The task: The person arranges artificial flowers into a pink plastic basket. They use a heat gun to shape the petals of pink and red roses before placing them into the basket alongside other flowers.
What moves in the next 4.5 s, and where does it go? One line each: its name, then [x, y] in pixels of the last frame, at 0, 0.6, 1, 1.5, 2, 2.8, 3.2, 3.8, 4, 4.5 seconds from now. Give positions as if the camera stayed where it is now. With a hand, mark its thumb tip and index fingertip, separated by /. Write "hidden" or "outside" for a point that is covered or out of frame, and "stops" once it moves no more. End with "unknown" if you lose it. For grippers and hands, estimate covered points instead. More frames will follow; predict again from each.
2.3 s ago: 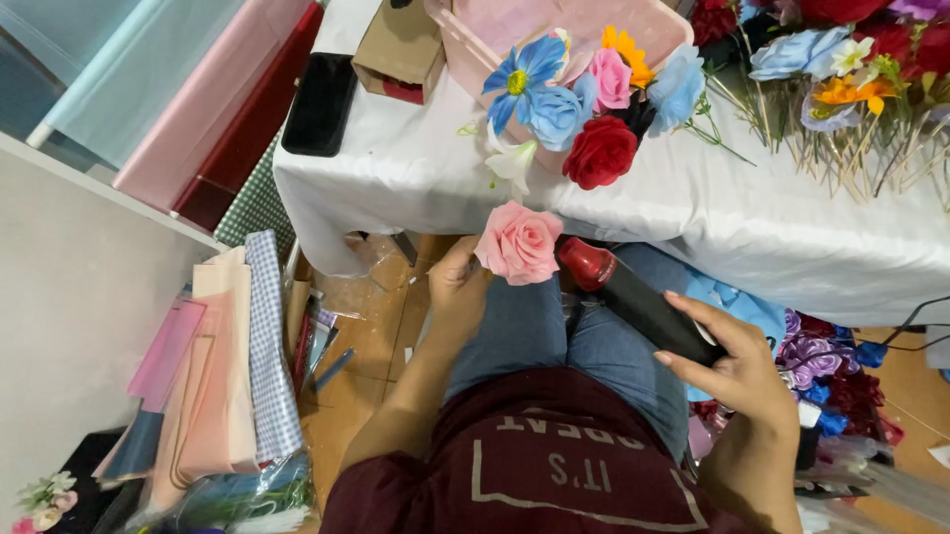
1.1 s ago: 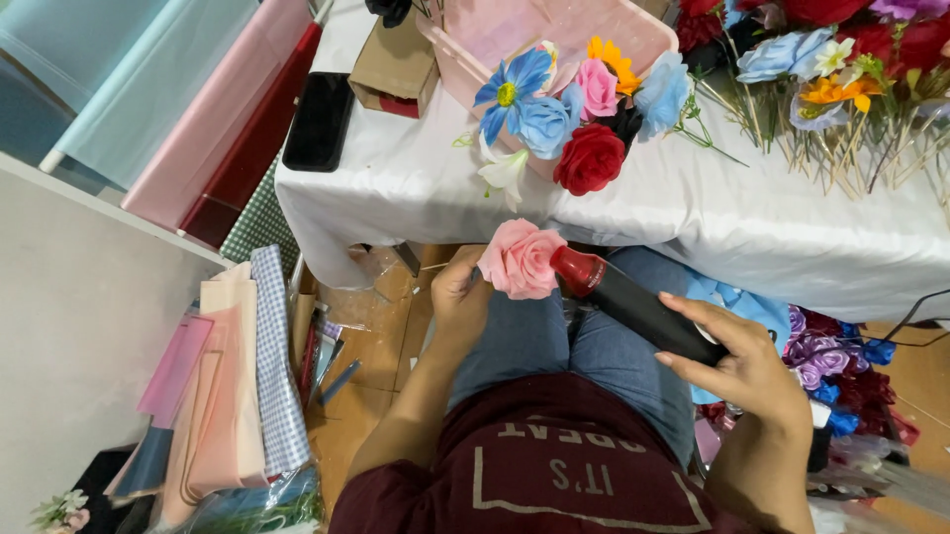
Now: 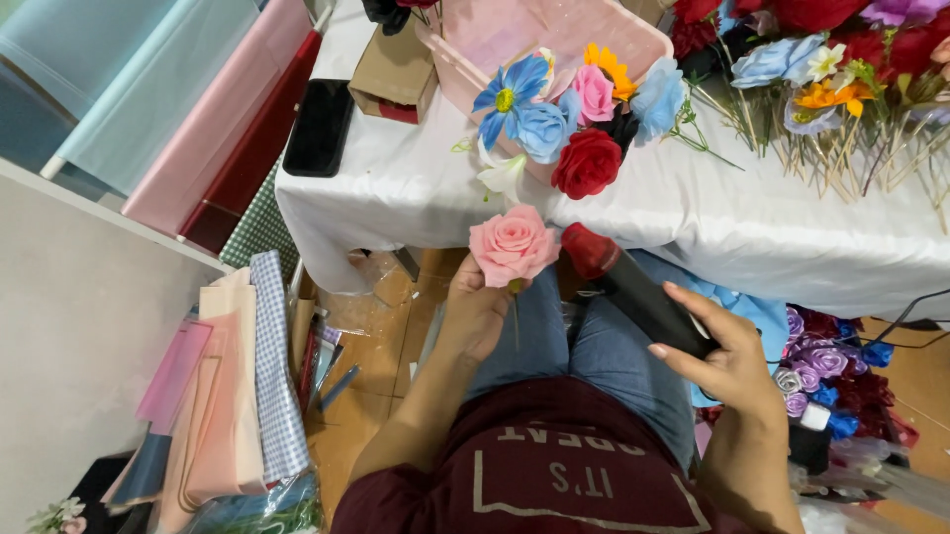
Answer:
light pink rose with long stem: [514, 245] [512, 250] [498, 236] [488, 234] [480, 211] [569, 209] [548, 205] [539, 253] [537, 257] [551, 280]
black heat gun with red nozzle: [638, 294] [618, 309] [648, 299] [709, 268] [741, 231] [684, 276] [669, 272] [674, 288] [672, 323] [669, 317]
left hand: [519, 287]/[505, 239] [522, 275]/[505, 244] [507, 260]/[483, 236] [497, 258]/[470, 229] [494, 222]/[483, 199] [572, 233]/[555, 207] [541, 225]/[527, 204] [524, 259]/[525, 247] [520, 264]/[517, 242] [514, 270]/[535, 268]
right hand: [655, 350]/[668, 291] [641, 357]/[645, 305] [664, 354]/[678, 294] [703, 330]/[742, 266] [748, 290]/[775, 230] [711, 315]/[704, 252] [697, 320]/[697, 254] [716, 345]/[711, 278] [719, 378]/[705, 312] [714, 377]/[708, 312]

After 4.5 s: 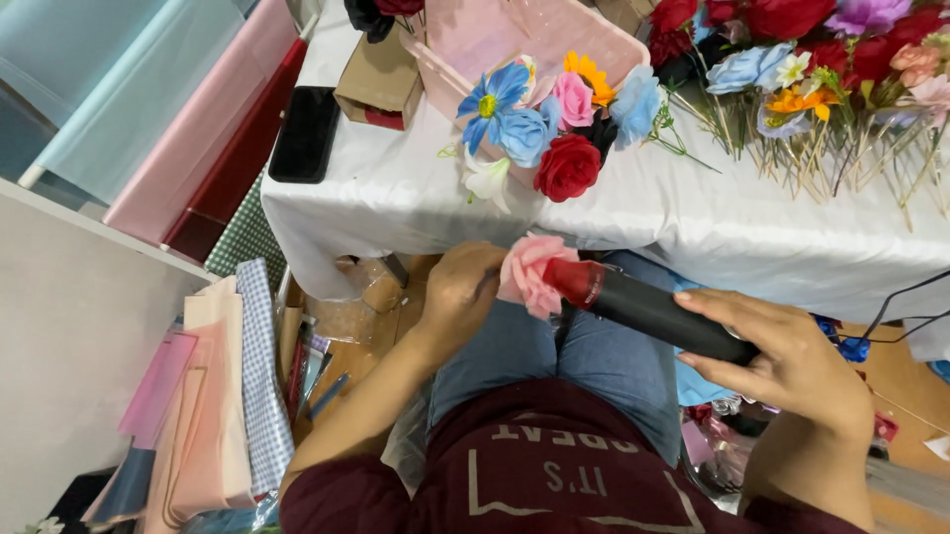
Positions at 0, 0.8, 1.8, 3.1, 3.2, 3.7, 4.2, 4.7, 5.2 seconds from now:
light pink rose with long stem: [531, 274] [506, 240] [510, 236] [515, 244] [523, 242] [517, 234] [524, 233] [485, 103] outside
black heat gun with red nozzle: [646, 309] [665, 281] [639, 293] [638, 296] [655, 279] [835, 71] [667, 162] stops
left hand: [496, 266]/[515, 263] [498, 252]/[499, 244] [508, 265]/[504, 237] [522, 272]/[515, 253] [531, 270]/[524, 247] [533, 260]/[526, 233] [531, 255]/[523, 225] [522, 106]/[516, 77] outside
right hand: [689, 365]/[682, 301] [694, 342]/[701, 275] [663, 345]/[663, 285] [670, 344]/[666, 285] [681, 331]/[681, 267] [878, 104]/[882, 51] [689, 186]/[677, 142] [700, 113]/[701, 75] outside

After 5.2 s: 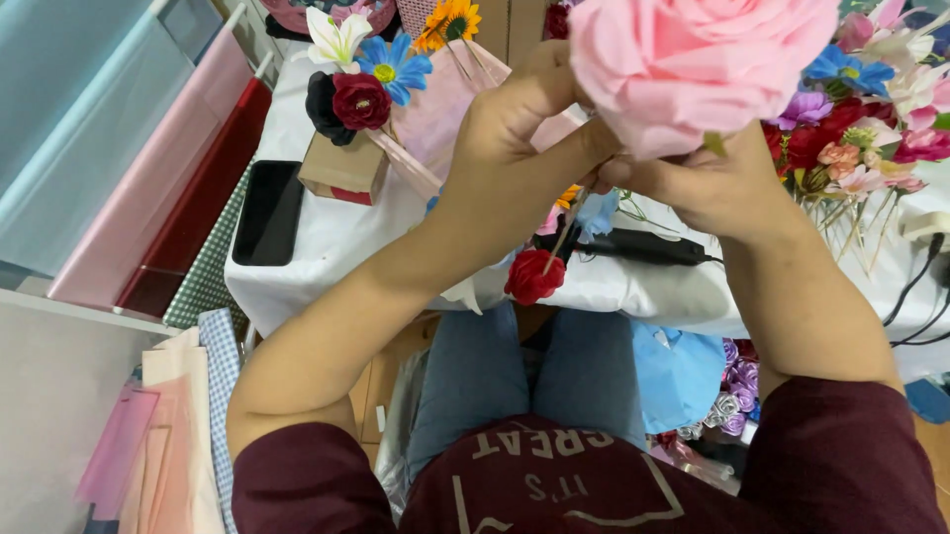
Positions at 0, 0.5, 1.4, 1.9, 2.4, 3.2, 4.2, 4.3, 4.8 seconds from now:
light pink rose with long stem: [698, 62] outside outside [874, 13] [901, 52] [822, 104] [645, 195] [648, 190] [627, 121]
black heat gun with red nozzle: [638, 246] [638, 246] [638, 246] [638, 246] [638, 246] [638, 246] [677, 216] [684, 217] [658, 193]
pink plastic basket: [445, 116] [445, 116] [445, 116] [445, 116] [445, 116] [489, 128] [483, 130] stops
light blue rose: [597, 212] [597, 212] [597, 212] [597, 212] [597, 212] [597, 212] [573, 223] stops
orange sunflower: [567, 196] [567, 196] [549, 177] [549, 174] [546, 178] [546, 178] [527, 189] stops
left hand: [626, 121]/[639, 90] [530, 150]/[528, 143] [550, 172]/[547, 139] [558, 137]/[551, 122] [563, 366]/[543, 353] [498, 267]/[504, 255] [466, 270]/[464, 250] [469, 267]/[467, 248] [470, 260]/[474, 249]
right hand: [602, 171]/[596, 134] [771, 39]/[775, 33] [687, 31]/[687, 31] [741, 57]/[747, 51] [797, 114]/[804, 111] [763, 177]/[766, 171] [654, 235]/[671, 198] [660, 235]/[677, 197] [627, 162]/[611, 172]

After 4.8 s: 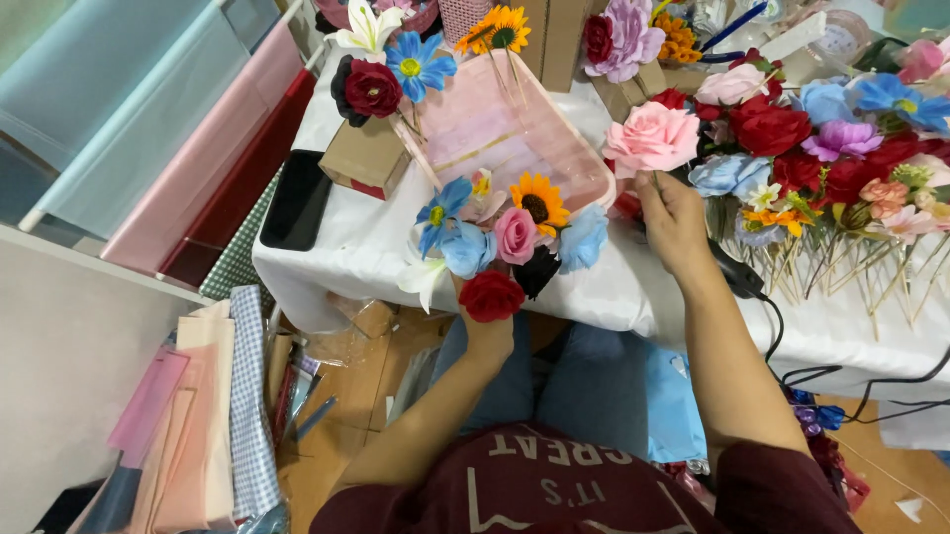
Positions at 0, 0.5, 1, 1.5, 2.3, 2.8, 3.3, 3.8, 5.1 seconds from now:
light pink rose with long stem: [652, 139] [637, 153] [598, 229] [823, 190] [850, 189] [819, 204] [795, 154] [778, 99] [728, 190]
pink plastic basket: [502, 139] [501, 138] [521, 156] stops
light blue rose: [582, 237] [578, 246] [509, 264] [492, 267] stops
orange sunflower: [536, 205] [534, 209] [491, 213] [486, 224] [486, 224] [482, 209] [477, 189] [485, 201] [479, 199]
left hand: [477, 264]/[482, 253] [470, 261]/[481, 258] [428, 227]/[435, 220] [394, 290]/[387, 292] [478, 210]/[492, 229] [479, 216]/[509, 174] [468, 184]/[483, 182] [476, 191]/[503, 167] [469, 214]/[459, 222]
right hand: [647, 181]/[630, 189] [627, 198]/[620, 201] [590, 271]/[590, 275] [740, 267]/[739, 248] [769, 256]/[774, 245] [787, 210]/[799, 191] [744, 176]/[755, 164] [656, 130]/[659, 122] [636, 213]/[638, 210]

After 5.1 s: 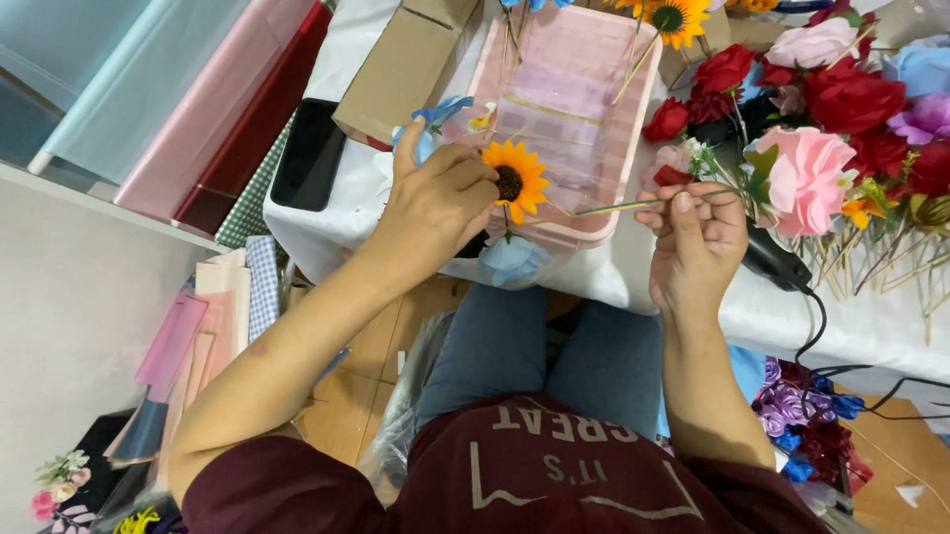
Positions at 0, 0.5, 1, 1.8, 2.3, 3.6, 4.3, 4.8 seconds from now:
light pink rose with long stem: [803, 178] [801, 180] [813, 188] [811, 194] [811, 192] [927, 201] [882, 95] [897, 84]
light blue rose: [512, 260] [533, 261] [512, 265] [425, 203] [470, 194] [451, 225] stops
orange sunflower: [511, 181] [511, 181] [511, 181] [511, 181] [511, 181] [527, 199] [518, 191] [515, 179]
left hand: [500, 190]/[489, 198] [521, 263]/[527, 238] [502, 257]/[506, 239] [415, 189]/[421, 186] [458, 182]/[448, 191] [491, 174]/[507, 189] [516, 186]/[521, 171] [510, 165]/[513, 158]
right hand: [687, 197]/[690, 192] [693, 196]/[699, 188] [703, 194]/[708, 189] [696, 197]/[703, 193] [690, 199]/[698, 195] [821, 190]/[836, 185] [719, 122]/[720, 121] [746, 101]/[740, 105]

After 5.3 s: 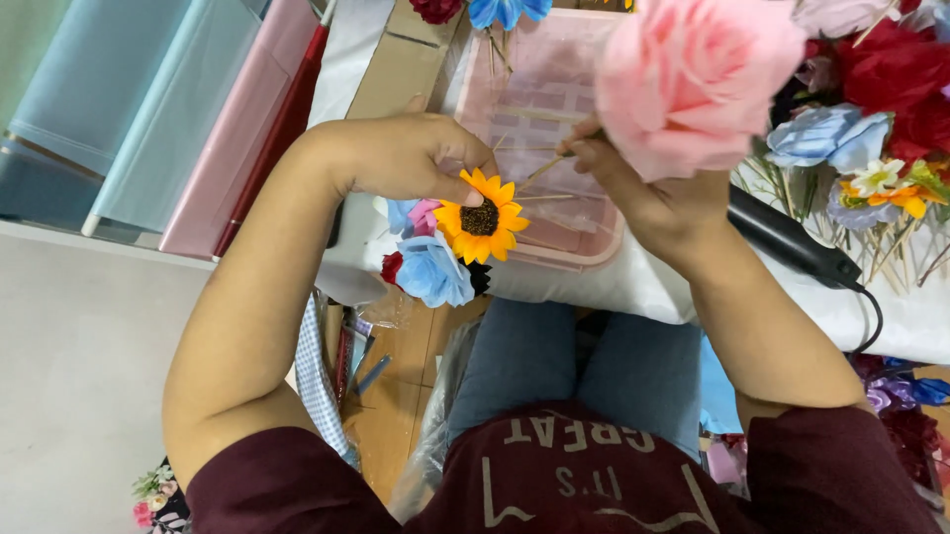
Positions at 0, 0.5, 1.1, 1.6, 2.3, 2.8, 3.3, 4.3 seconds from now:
light pink rose with long stem: [695, 83] [580, 76] [493, 94] [467, 132] [470, 143] [478, 159] [498, 251] [470, 143]
orange sunflower: [479, 217] [466, 209] [463, 213] [470, 227] [482, 252] stops
left hand: [478, 203]/[495, 194] [462, 196]/[475, 200] [460, 196]/[492, 171] [463, 220]/[488, 166] [349, 226]/[354, 220] [485, 296]/[451, 278] [489, 299]/[475, 281] [485, 294]/[469, 276]
right hand: [582, 153]/[574, 135] [532, 133]/[523, 123] [501, 167]/[512, 175] [504, 177]/[497, 179] [498, 198]/[487, 197] [513, 232]/[506, 210] [531, 287]/[506, 237] [468, 193]/[465, 161]

